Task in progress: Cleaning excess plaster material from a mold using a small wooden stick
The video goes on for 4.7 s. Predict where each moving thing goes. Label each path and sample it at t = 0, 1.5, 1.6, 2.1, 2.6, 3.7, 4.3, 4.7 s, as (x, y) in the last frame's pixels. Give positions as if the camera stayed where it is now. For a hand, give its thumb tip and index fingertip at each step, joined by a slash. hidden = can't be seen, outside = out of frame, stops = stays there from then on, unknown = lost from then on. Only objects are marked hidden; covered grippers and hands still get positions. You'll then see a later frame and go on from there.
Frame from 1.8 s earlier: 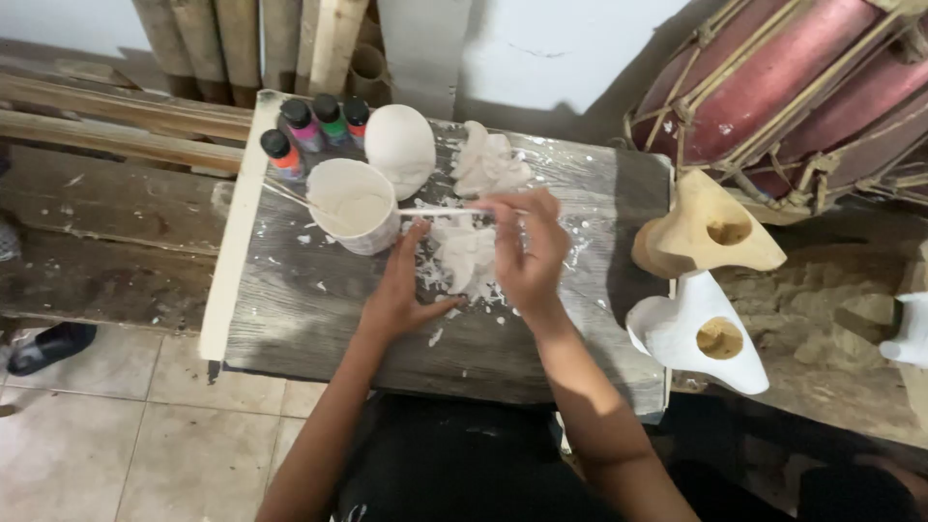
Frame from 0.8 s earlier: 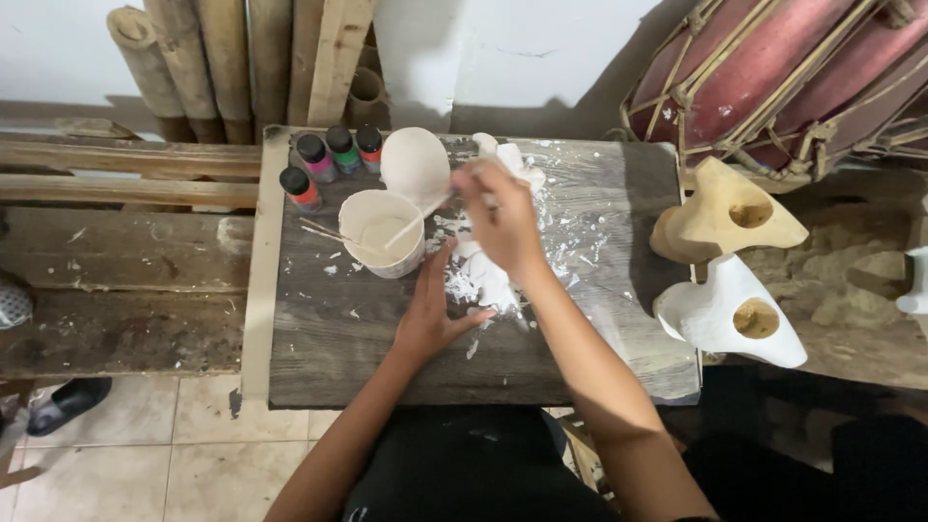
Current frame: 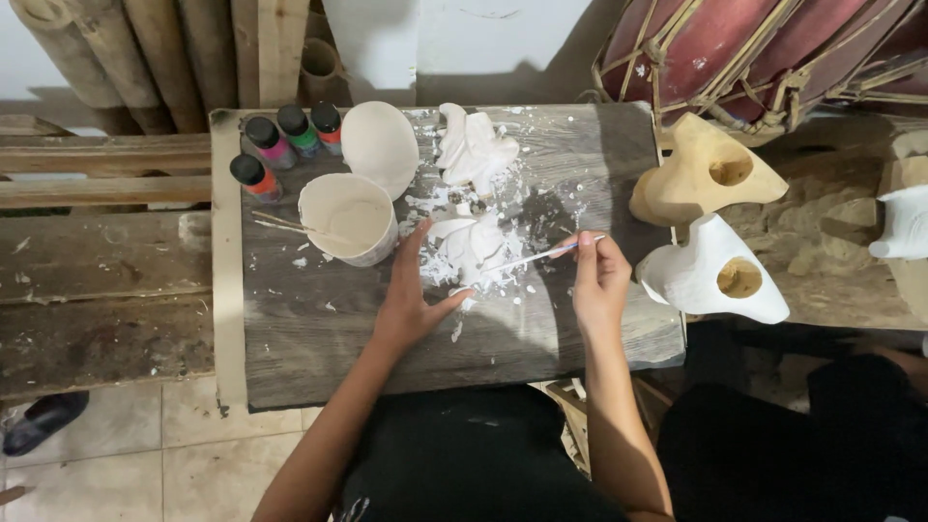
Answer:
thin white-coated brush: (542, 255) (540, 262) (549, 256) (543, 257) (543, 265) (546, 261) (544, 249) (537, 236)
right hand: (586, 232)/(562, 247) (573, 247)/(553, 261) (585, 241)/(564, 259) (578, 243)/(558, 254) (571, 250)/(551, 261) (585, 250)/(562, 260) (579, 235)/(557, 248) (575, 224)/(555, 235)

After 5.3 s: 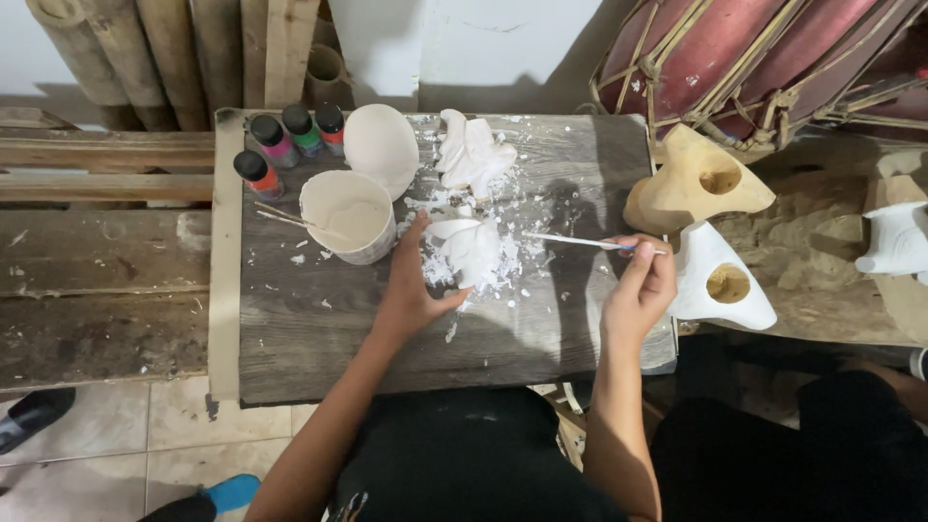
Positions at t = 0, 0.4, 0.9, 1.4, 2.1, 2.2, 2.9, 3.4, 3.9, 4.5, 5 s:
thin white-coated brush: (592, 244) (574, 251) (547, 243) (554, 243) (553, 246) (548, 246) (548, 222) (549, 221) (542, 217) (549, 239) (543, 248)
left hand: (470, 293)/(427, 216) (472, 297)/(429, 213) (483, 297)/(461, 210) (493, 287)/(451, 202) (491, 289)/(455, 202) (496, 288)/(461, 198) (490, 288)/(453, 201) stops
right hand: (653, 244)/(623, 246) (635, 247)/(607, 255) (587, 231)/(562, 241) (594, 228)/(570, 240) (591, 236)/(566, 245) (580, 235)/(559, 245) (590, 207)/(567, 223) (592, 203)/(567, 219) (577, 197)/(555, 215) (589, 225)/(561, 240) (584, 229)/(560, 245)

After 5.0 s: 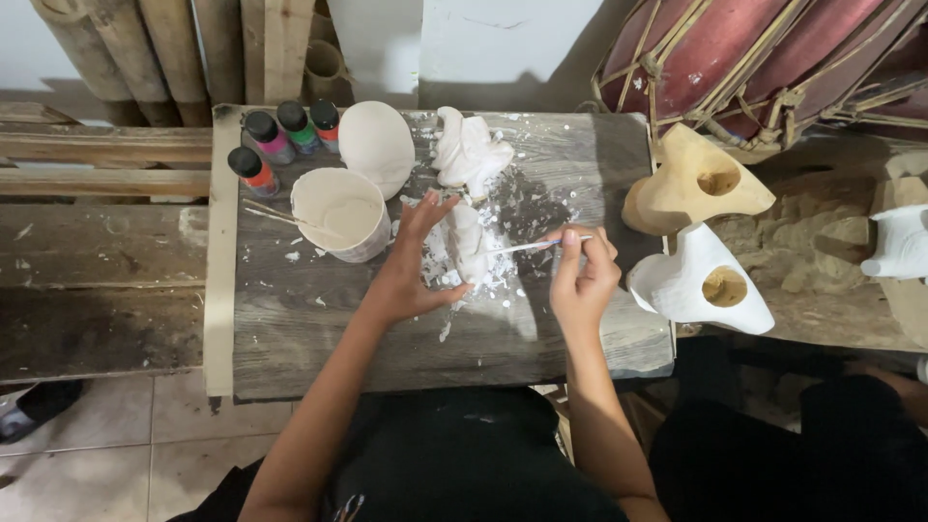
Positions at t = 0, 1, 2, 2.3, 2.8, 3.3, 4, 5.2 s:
thin white-coated brush: (534, 246) (528, 249) (513, 281) (516, 285) (543, 278) (542, 271) (532, 269) (610, 275)
white carved plaster piece: (465, 244) (468, 246) (474, 240) (472, 241) (473, 241) (474, 242) (482, 240) (492, 249)
left hand: (475, 288)/(438, 194) (473, 288)/(434, 194) (478, 286)/(442, 196) (479, 285)/(442, 196) (480, 286)/(445, 197) (479, 285)/(447, 196) (496, 286)/(485, 197) (491, 277)/(498, 165)
right hand: (575, 229)/(551, 244) (566, 236)/(542, 252) (537, 284)/(521, 287) (537, 287)/(522, 289) (576, 272)/(553, 278) (577, 260)/(555, 272) (561, 262)/(545, 272) (675, 279)/(642, 283)

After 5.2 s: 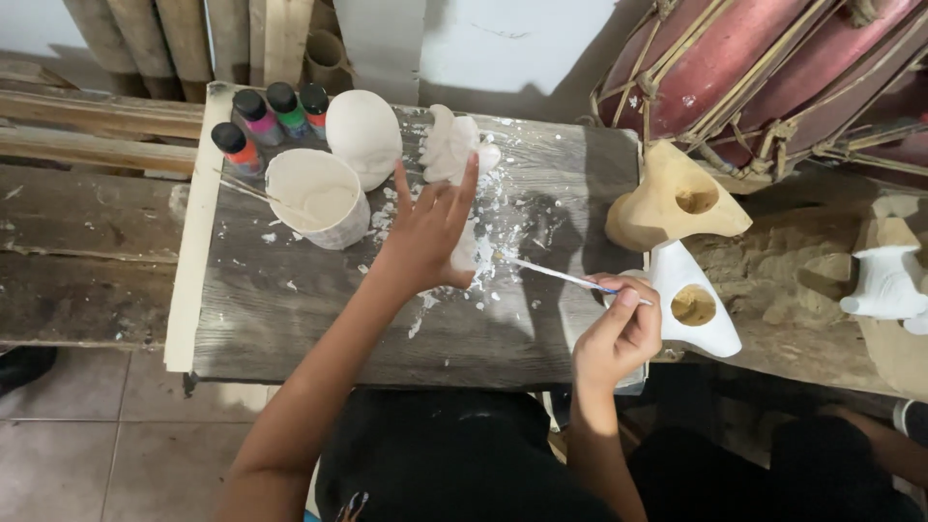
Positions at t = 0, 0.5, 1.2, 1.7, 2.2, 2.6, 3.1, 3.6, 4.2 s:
thin white-coated brush: (574, 280) (551, 261) (546, 242) (536, 229) (537, 232) (537, 233) (536, 232) (519, 236) (503, 222)
white carved plaster piece: (464, 246) (474, 241) (463, 236) (458, 230) (461, 230) (462, 229) (460, 232) (446, 240) (439, 241)
left hand: (463, 275)/(474, 162) (477, 272)/(487, 154) (481, 277)/(435, 171) (462, 265)/(403, 185) (461, 255)/(413, 176) (459, 253)/(423, 173) (457, 256)/(409, 180) (443, 264)/(380, 197) (434, 268)/(385, 207)
right hand: (637, 289)/(605, 291) (602, 264)/(574, 267) (588, 238)/(565, 244) (585, 225)/(563, 230) (583, 231)/(560, 234) (582, 234)/(558, 238) (584, 233)/(558, 238) (558, 232)/(535, 240) (552, 218)/(528, 226)

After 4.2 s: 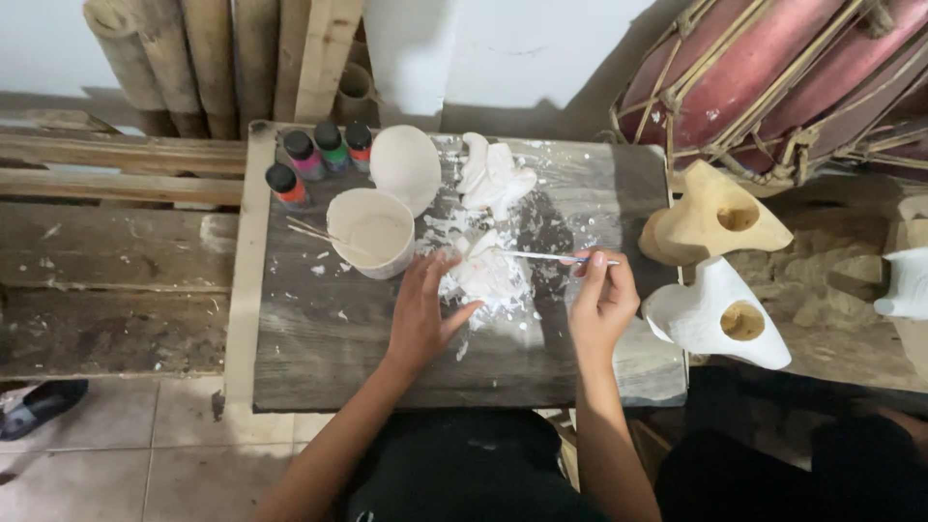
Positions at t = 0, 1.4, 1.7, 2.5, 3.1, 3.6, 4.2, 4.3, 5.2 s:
thin white-coated brush: (554, 257) (555, 271) (551, 272) (551, 265) (547, 257) (536, 213) (435, 225) (434, 229) (415, 268)
white plaster cup with stirring sticks: (371, 232) (371, 232) (371, 232) (371, 232) (371, 232) (371, 232) (378, 234) (385, 248) (389, 246)
left hand: (483, 301)/(440, 248) (447, 304)/(442, 273) (445, 304)/(439, 273) (457, 310)/(446, 273) (459, 308)/(449, 276) (417, 317)/(384, 302) (406, 267)/(338, 227) (412, 276)/(317, 223) (412, 268)/(335, 254)
right hand: (603, 252)/(579, 260) (604, 276)/(584, 278) (602, 275)/(583, 276) (606, 266)/(589, 268) (601, 256)/(583, 259) (595, 210)/(576, 214) (473, 222)/(459, 224) (457, 229)/(446, 231) (432, 266)/(423, 258)

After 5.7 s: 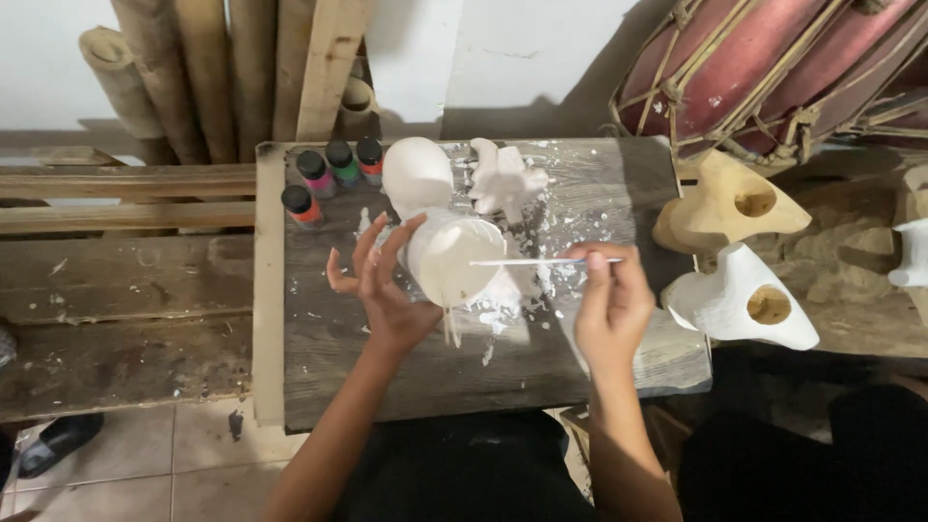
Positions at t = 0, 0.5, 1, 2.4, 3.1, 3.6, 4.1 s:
thin white-coated brush: (539, 261) (567, 265) (551, 263) (579, 264) (570, 258) (559, 262) (543, 267)
white plaster cup with stirring sticks: (454, 258) (439, 252) (430, 254) stops
left hand: (471, 273)/(374, 248) (463, 282)/(405, 237) (458, 282)/(393, 244) (499, 334)/(459, 333) (512, 315)/(499, 292) (506, 310)/(487, 287) (502, 307)/(479, 282)
right hand: (598, 251)/(573, 257) (619, 251)/(596, 260) (597, 249)/(577, 257) (619, 248)/(598, 258) (599, 240)/(583, 254) (587, 244)/(572, 258) (565, 252)/(556, 263)

